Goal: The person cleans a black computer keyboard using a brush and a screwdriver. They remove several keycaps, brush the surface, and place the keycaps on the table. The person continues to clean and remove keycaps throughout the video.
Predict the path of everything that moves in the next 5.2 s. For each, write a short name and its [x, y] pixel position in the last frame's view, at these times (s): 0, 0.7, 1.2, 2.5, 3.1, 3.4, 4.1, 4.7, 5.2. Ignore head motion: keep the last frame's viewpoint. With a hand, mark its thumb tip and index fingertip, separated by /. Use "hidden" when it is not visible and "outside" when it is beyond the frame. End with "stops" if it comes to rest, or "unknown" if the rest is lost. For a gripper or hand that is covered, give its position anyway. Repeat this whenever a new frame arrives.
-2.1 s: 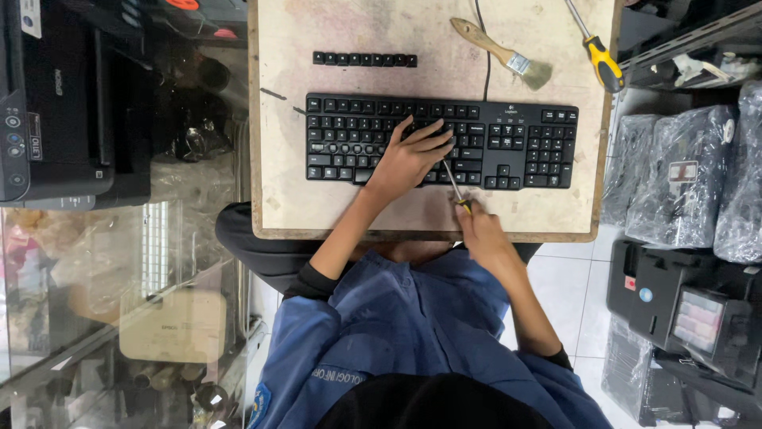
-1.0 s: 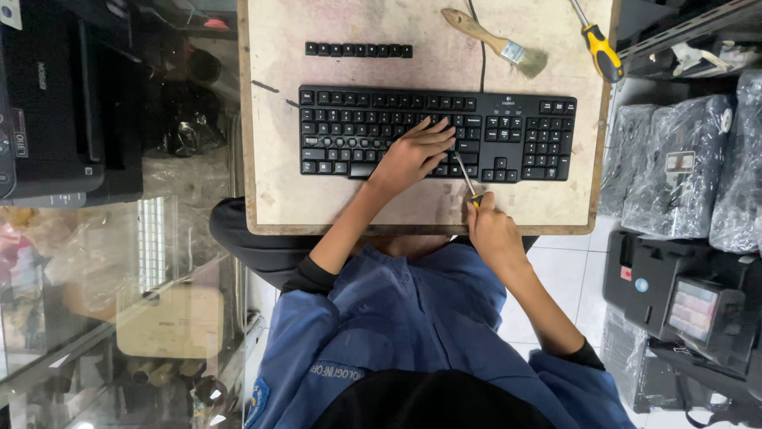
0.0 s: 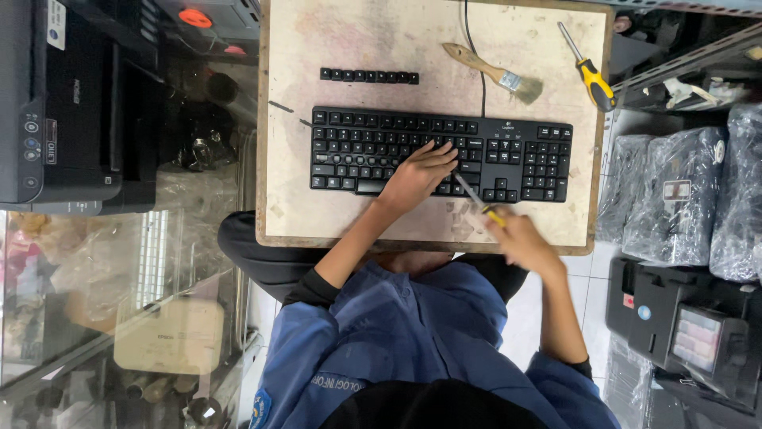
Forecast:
yellow and black screwdriver: [486, 211] [519, 76] [520, 84] [527, 87] stops
wooden-handled paintbrush: [493, 72] [500, 56] [535, 62] stops
small black keycap: hidden hidden hidden hidden hidden [402, 108] [385, 89] stops
left hand: [452, 170]/[459, 163] [453, 171]/[452, 166] [456, 168]/[454, 170] [433, 161]/[433, 133] [436, 168]/[436, 127] [365, 109]/[355, 97] [340, 114]/[340, 113] [346, 120]/[347, 113] [346, 120]/[347, 111]
right hand: [487, 222]/[489, 225] [512, 84]/[525, 69] [519, 99]/[533, 84] [433, 162]/[429, 146] [424, 169]/[424, 158] [392, 112]/[397, 101] [509, 71]/[506, 61] [394, 99]/[389, 88] [388, 102]/[389, 92]

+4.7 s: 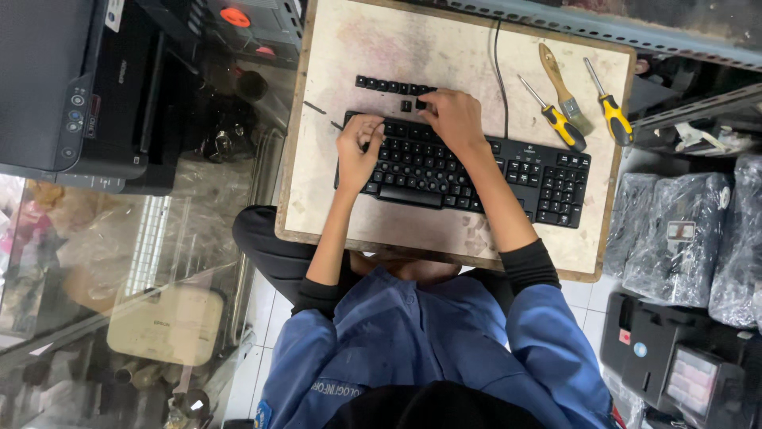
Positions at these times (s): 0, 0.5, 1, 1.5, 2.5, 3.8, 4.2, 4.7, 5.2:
yellow and black screwdriver: [552, 114] [552, 114] [552, 114] [552, 114] [552, 114] [499, 228] [503, 228] [498, 232] [507, 222]
small black keycap: [421, 104] [422, 107] [400, 131] [396, 139] [421, 110] stops
left hand: [379, 126]/[381, 120] [380, 126]/[382, 118] [403, 139]/[400, 139] [385, 130]/[386, 140] [390, 131]/[393, 125] [489, 186]/[503, 171] [495, 183]/[502, 179] [483, 161]/[487, 157] [448, 123]/[447, 86]
right hand: [424, 112]/[421, 102] [421, 113]/[423, 105] [405, 134]/[405, 121] [392, 140]/[393, 129] [492, 99]/[498, 93] [494, 241]/[506, 240] [494, 232]/[497, 244] [491, 236]/[495, 244] [499, 229]/[501, 233]

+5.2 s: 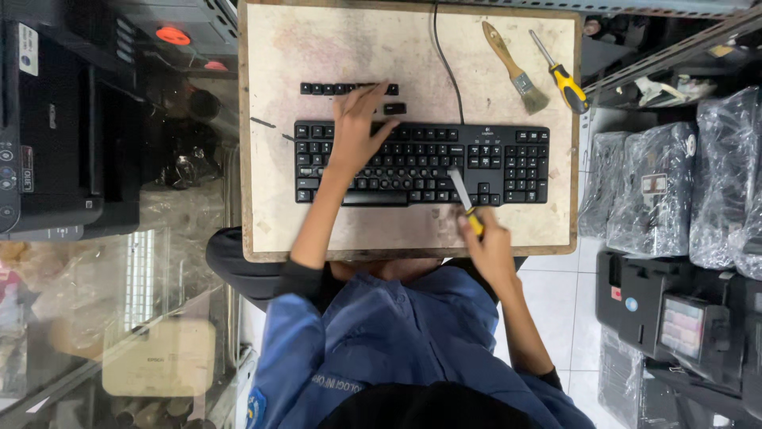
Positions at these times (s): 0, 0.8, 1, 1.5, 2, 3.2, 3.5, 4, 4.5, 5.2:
yellow and black screwdriver: [469, 212] [498, 66] stops
wooden-handled paintbrush: [513, 68] [512, 59] [517, 66] [511, 75] [474, 154] [421, 179] [477, 167] [512, 153] [494, 153] [495, 163]
left hand: [397, 121]/[387, 83] [327, 172]/[300, 155] [326, 174]/[298, 159] [441, 232]/[428, 198] [431, 224]/[423, 194] [428, 224]/[416, 201] stops
right hand: [464, 220]/[469, 222] [523, 64]/[526, 61] [517, 79]/[524, 68] [490, 96]/[500, 101] [449, 162]/[464, 167] [393, 185]/[404, 187] [449, 169]/[472, 185] [471, 150]/[480, 155] [467, 161]/[487, 168] [455, 168]/[461, 167]

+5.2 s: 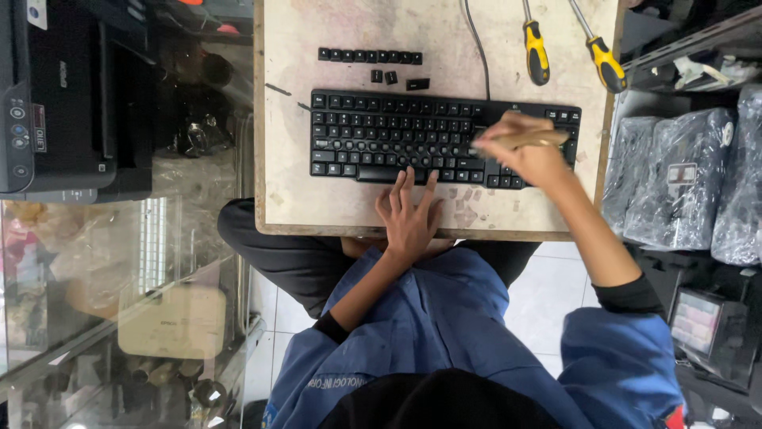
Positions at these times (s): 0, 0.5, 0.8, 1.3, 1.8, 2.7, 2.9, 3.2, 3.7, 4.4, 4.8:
wooden-handled paintbrush: [522, 141] [548, 133] [542, 131] [547, 114] [499, 136] [342, 130] [353, 136] [439, 140] [347, 146] [453, 150] [479, 157]
left hand: [441, 198]/[435, 173] [441, 198]/[436, 172] [442, 200]/[437, 173] [440, 200]/[437, 173] [370, 181]/[292, 136] [368, 175]/[281, 128] [365, 177]/[279, 130] [366, 177]/[291, 127] [367, 179]/[288, 129] [370, 175]/[308, 130] [370, 176]/[309, 131]
right hand: [477, 143]/[484, 143] [505, 130]/[510, 131] [519, 122]/[521, 132] [499, 110]/[490, 113] [467, 149]/[460, 140] [318, 144]/[311, 136] [331, 147]/[325, 142] [415, 150]/[425, 154] [320, 148]/[317, 144] [422, 160]/[420, 155] [445, 149]/[443, 139]

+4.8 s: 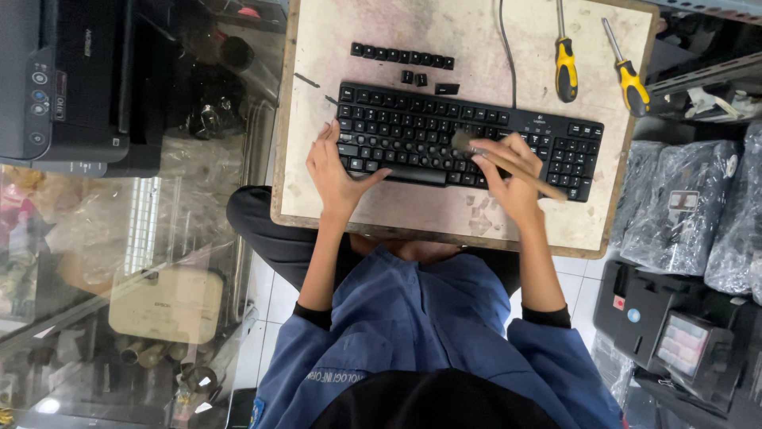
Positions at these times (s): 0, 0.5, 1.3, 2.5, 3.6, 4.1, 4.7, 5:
wooden-handled paintbrush: [507, 166] [352, 131] [378, 140] [359, 146] [514, 145] [525, 138] [476, 159] [460, 169]
left hand: [392, 174]/[336, 124] [384, 171]/[319, 123] [387, 174]/[332, 125] stops
right hand: [473, 154]/[473, 145] [329, 138]/[325, 134] [363, 146]/[362, 146] [341, 142]/[335, 140] [490, 152]/[497, 157] [503, 149]/[505, 145] [451, 165]/[449, 171] [445, 162]/[438, 157]

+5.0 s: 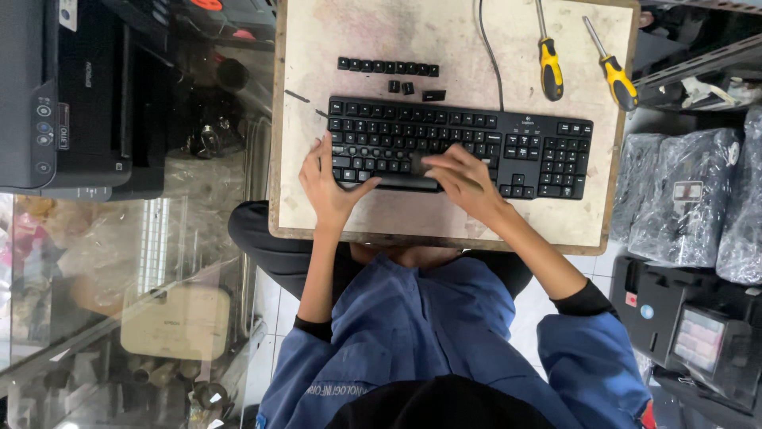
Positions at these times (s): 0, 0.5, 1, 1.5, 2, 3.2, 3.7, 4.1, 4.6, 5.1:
wooden-handled paintbrush: [448, 173] [337, 155] [513, 140] [503, 158] [594, 145] [546, 120] [531, 132] [521, 151] [515, 156] [528, 136]
wide black keycap: [433, 95] [433, 95] [433, 95] [433, 95] [433, 95] [445, 113] [452, 120] [455, 124] [459, 128] [461, 130]
left hand: [382, 182]/[327, 136] [377, 182]/[299, 133] [382, 183]/[324, 135] [384, 181]/[326, 134] [383, 160]/[335, 120] [438, 115]/[448, 106] [449, 121]/[460, 106] [456, 129]/[461, 114] [458, 132]/[463, 121] [468, 138]/[469, 124]
right hand: [432, 167]/[425, 162] [322, 149]/[320, 151] [507, 159]/[518, 162] [483, 169]/[484, 165] [556, 138]/[553, 134] [517, 116]/[510, 121] [511, 121]/[505, 123] [495, 124]/[486, 134] [479, 132]/[496, 140] [501, 110]/[484, 116]

